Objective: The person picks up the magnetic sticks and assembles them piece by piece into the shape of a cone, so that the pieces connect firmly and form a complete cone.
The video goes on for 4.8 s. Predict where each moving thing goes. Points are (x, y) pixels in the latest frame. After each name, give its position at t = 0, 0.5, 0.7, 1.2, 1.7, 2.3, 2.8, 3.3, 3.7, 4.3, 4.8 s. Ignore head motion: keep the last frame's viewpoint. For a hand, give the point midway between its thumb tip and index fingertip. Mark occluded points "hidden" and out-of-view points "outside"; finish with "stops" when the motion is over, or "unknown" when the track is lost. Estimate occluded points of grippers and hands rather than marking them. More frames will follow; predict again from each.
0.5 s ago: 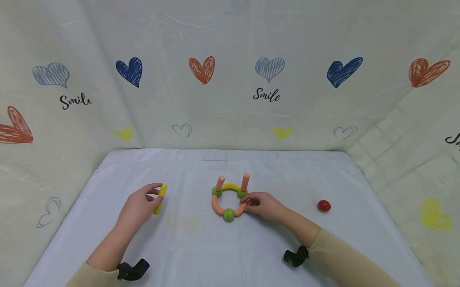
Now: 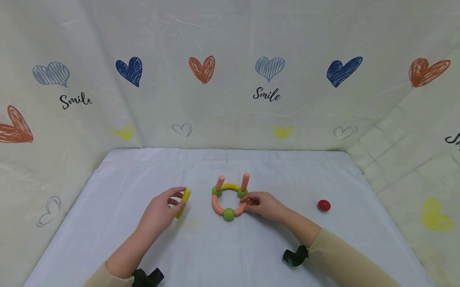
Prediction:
straight yellow magnetic stick: (183, 203) (209, 202) (219, 202) (228, 201) stops
left hand: (191, 197) (216, 197) (226, 197) (234, 196) (235, 198) (232, 196) (226, 194) (221, 188) (222, 185) (225, 181) (227, 181)
right hand: (248, 207) (248, 207) (248, 207) (248, 207) (248, 207) (247, 207) (248, 207) (265, 199) (295, 196) (329, 197) (328, 202)

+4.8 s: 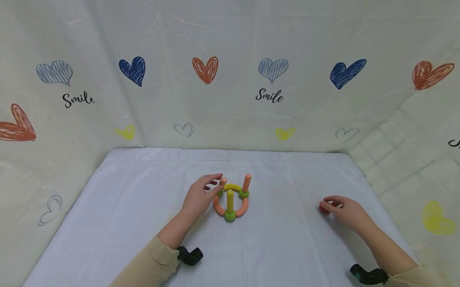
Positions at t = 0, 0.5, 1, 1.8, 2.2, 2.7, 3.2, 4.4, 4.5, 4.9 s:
red magnetic ball: (325, 207) (325, 207) (320, 201) (289, 188) (272, 176) (251, 171) (248, 172) (234, 177) stops
right hand: (330, 204) (329, 206) (323, 200) (293, 187) (276, 177) (256, 172) (252, 173) (238, 178) stops

